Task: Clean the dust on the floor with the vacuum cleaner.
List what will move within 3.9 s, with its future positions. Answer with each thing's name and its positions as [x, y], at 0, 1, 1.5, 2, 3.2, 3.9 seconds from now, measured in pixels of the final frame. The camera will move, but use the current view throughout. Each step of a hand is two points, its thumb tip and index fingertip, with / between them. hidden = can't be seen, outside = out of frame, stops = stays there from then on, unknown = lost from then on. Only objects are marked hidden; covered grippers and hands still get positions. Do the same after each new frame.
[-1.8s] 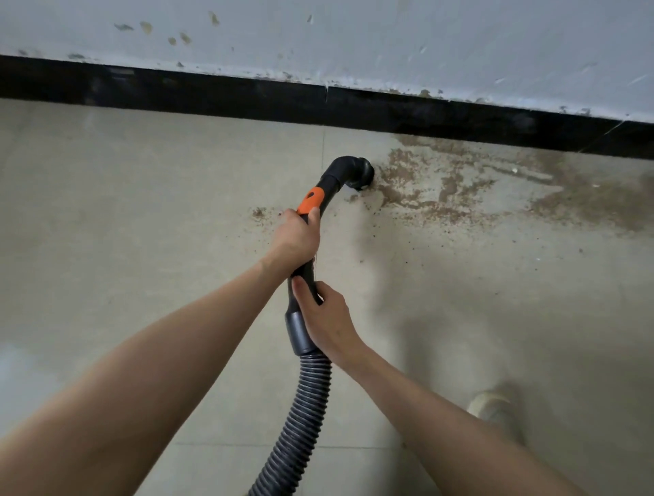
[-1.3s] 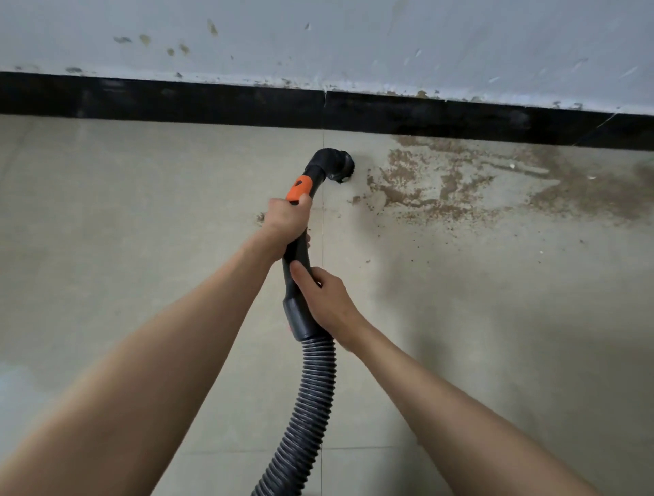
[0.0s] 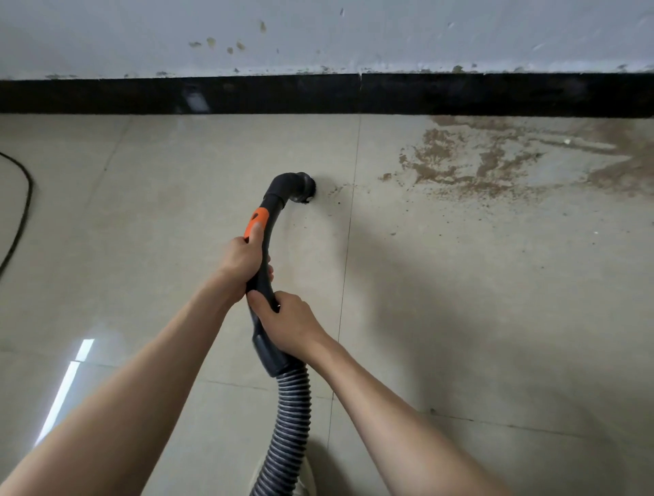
black vacuum wand with orange slider and ribbed hose: [257, 271] [255, 276] [228, 316] [288, 303] [209, 361] [262, 333]
left hand: [262, 219]/[267, 250] [257, 218]/[263, 255] [233, 252]/[236, 286] [298, 240]/[301, 273] [237, 287]/[235, 317] [288, 265]/[283, 298]
right hand: [250, 290]/[262, 318] [247, 295]/[263, 325] [216, 338]/[237, 369] [275, 319]/[285, 345] [268, 312]/[261, 325] [293, 257]/[289, 267]

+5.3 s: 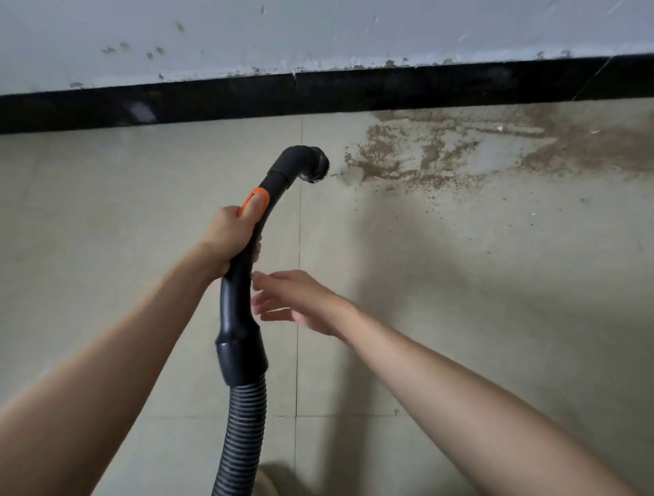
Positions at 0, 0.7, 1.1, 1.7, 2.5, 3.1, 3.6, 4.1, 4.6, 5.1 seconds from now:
black vacuum wand with orange slider and ribbed hose: [240, 261] [315, 175] [344, 235] [333, 189] [421, 187] [490, 184] [499, 177] [359, 186] [379, 203] [428, 196]
left hand: [265, 192]/[258, 227] [303, 99]/[315, 142] [325, 185]/[341, 216] [313, 140]/[324, 172] [400, 139]/[399, 171] [484, 132]/[460, 165] [496, 120]/[476, 164] [336, 126]/[336, 166] [363, 147]/[364, 187] [423, 136]/[411, 175]
right hand: [253, 273]/[252, 291] [328, 215]/[347, 241] [366, 269]/[383, 287] [336, 205]/[353, 224] [436, 203]/[454, 224] [508, 206]/[527, 227] [516, 198]/[538, 220] [383, 206]/[399, 226] [394, 227]/[406, 242] [441, 217]/[451, 235]

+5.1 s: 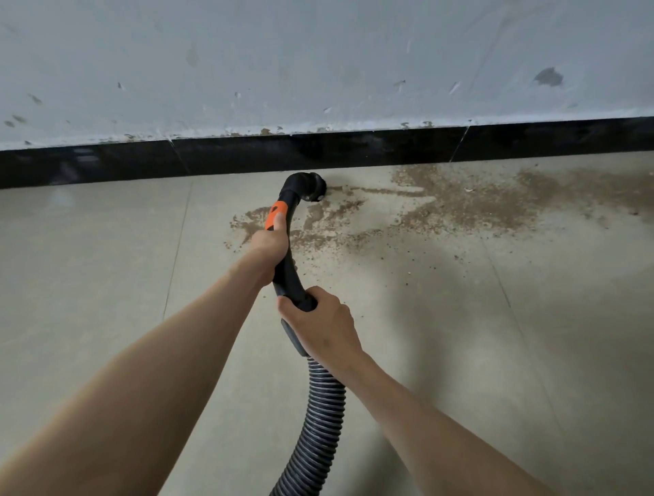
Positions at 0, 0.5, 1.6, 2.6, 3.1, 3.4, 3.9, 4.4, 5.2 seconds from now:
black vacuum wand with orange slider and ribbed hose: [283, 268] [356, 263] [194, 281] [251, 294] [311, 283] [342, 274] [280, 257] [175, 311] [244, 328]
left hand: [282, 207]/[283, 242] [356, 207]/[355, 238] [182, 219]/[196, 255] [242, 229]/[252, 266] [309, 221]/[310, 257] [343, 213]/[338, 247] [276, 197]/[278, 231] [163, 246]/[182, 281] [235, 257]/[249, 292]
right hand: [278, 295]/[294, 312] [353, 290]/[363, 309] [194, 314]/[221, 325] [246, 329]/[273, 346] [311, 318]/[332, 337] [342, 304]/[358, 324] [278, 283]/[297, 301] [175, 350]/[201, 360] [239, 371]/[267, 389]

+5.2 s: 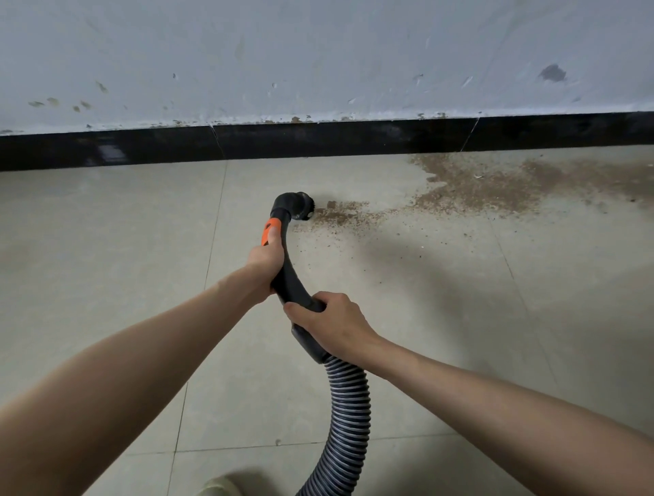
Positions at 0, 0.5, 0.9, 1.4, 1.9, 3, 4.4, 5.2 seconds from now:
black vacuum wand with orange slider and ribbed hose: [284, 278] [324, 273] [341, 265] [230, 260] [232, 306] [347, 292] [255, 281] [219, 348]
left hand: [275, 221]/[283, 256] [323, 213]/[322, 249] [347, 209]/[340, 244] [231, 209]/[233, 237] [226, 244]/[233, 275] [350, 230]/[345, 264] [255, 220]/[256, 253] [221, 273]/[229, 312]
right hand: [285, 304]/[307, 321] [324, 297]/[343, 318] [336, 289]/[347, 307] [233, 290]/[251, 304] [234, 343]/[255, 355] [346, 326]/[360, 346] [253, 308]/[271, 326] [211, 383]/[233, 404]

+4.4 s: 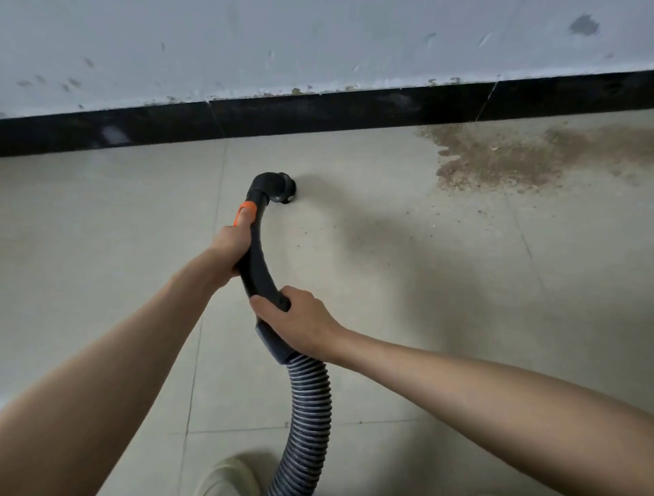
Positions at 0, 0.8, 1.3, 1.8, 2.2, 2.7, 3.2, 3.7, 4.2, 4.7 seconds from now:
black vacuum wand with orange slider and ribbed hose: [252, 267] [217, 338] [257, 361] [263, 319] [294, 327] [354, 299] [355, 281] [219, 324] [183, 378] [227, 363]
left hand: [251, 203]/[254, 238] [217, 260]/[228, 299] [250, 280]/[261, 315] [268, 248]/[272, 283] [297, 254]/[295, 284] [360, 234]/[351, 263] [367, 217]/[355, 249] [237, 253]/[238, 290] [197, 307]/[206, 339] [249, 292]/[255, 323]
right hand: [250, 296]/[270, 314] [208, 375]/[232, 395] [252, 409]/[276, 429] [253, 361]/[274, 384] [287, 371]/[304, 393] [349, 337]/[363, 359] [350, 317]/[362, 337] [241, 350]/[242, 378] [218, 280]/[224, 290] [272, 271]/[274, 278]

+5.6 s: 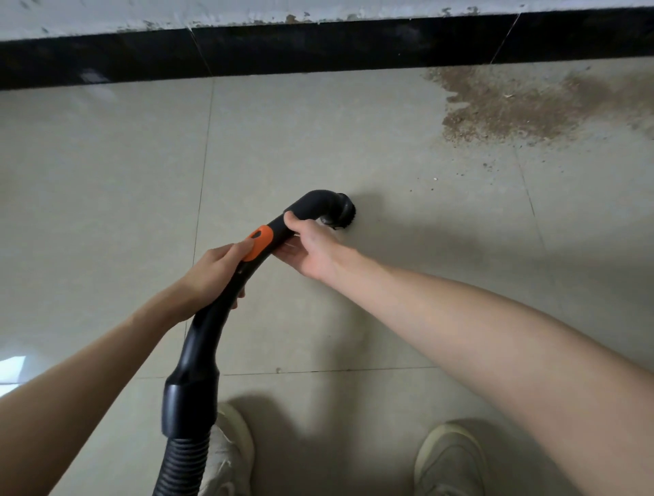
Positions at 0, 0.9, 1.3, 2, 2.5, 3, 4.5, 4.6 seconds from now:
black vacuum wand with orange slider and ribbed hose: [217, 302] [259, 197] [284, 87] outside [504, 18] [413, 118] [450, 138] [447, 140]
left hand: [252, 237]/[253, 268] [296, 131]/[286, 170] outside/[311, 47] outside outside/[474, 37] [410, 94]/[406, 124] [445, 115]/[449, 138] [441, 117]/[445, 141]
right hand: [279, 218]/[275, 226] [306, 196]/[301, 212] [249, 183]/[263, 182] [443, 166]/[449, 148] [545, 124]/[539, 136] [458, 187]/[444, 198] [474, 173]/[476, 185] [470, 167]/[476, 184]

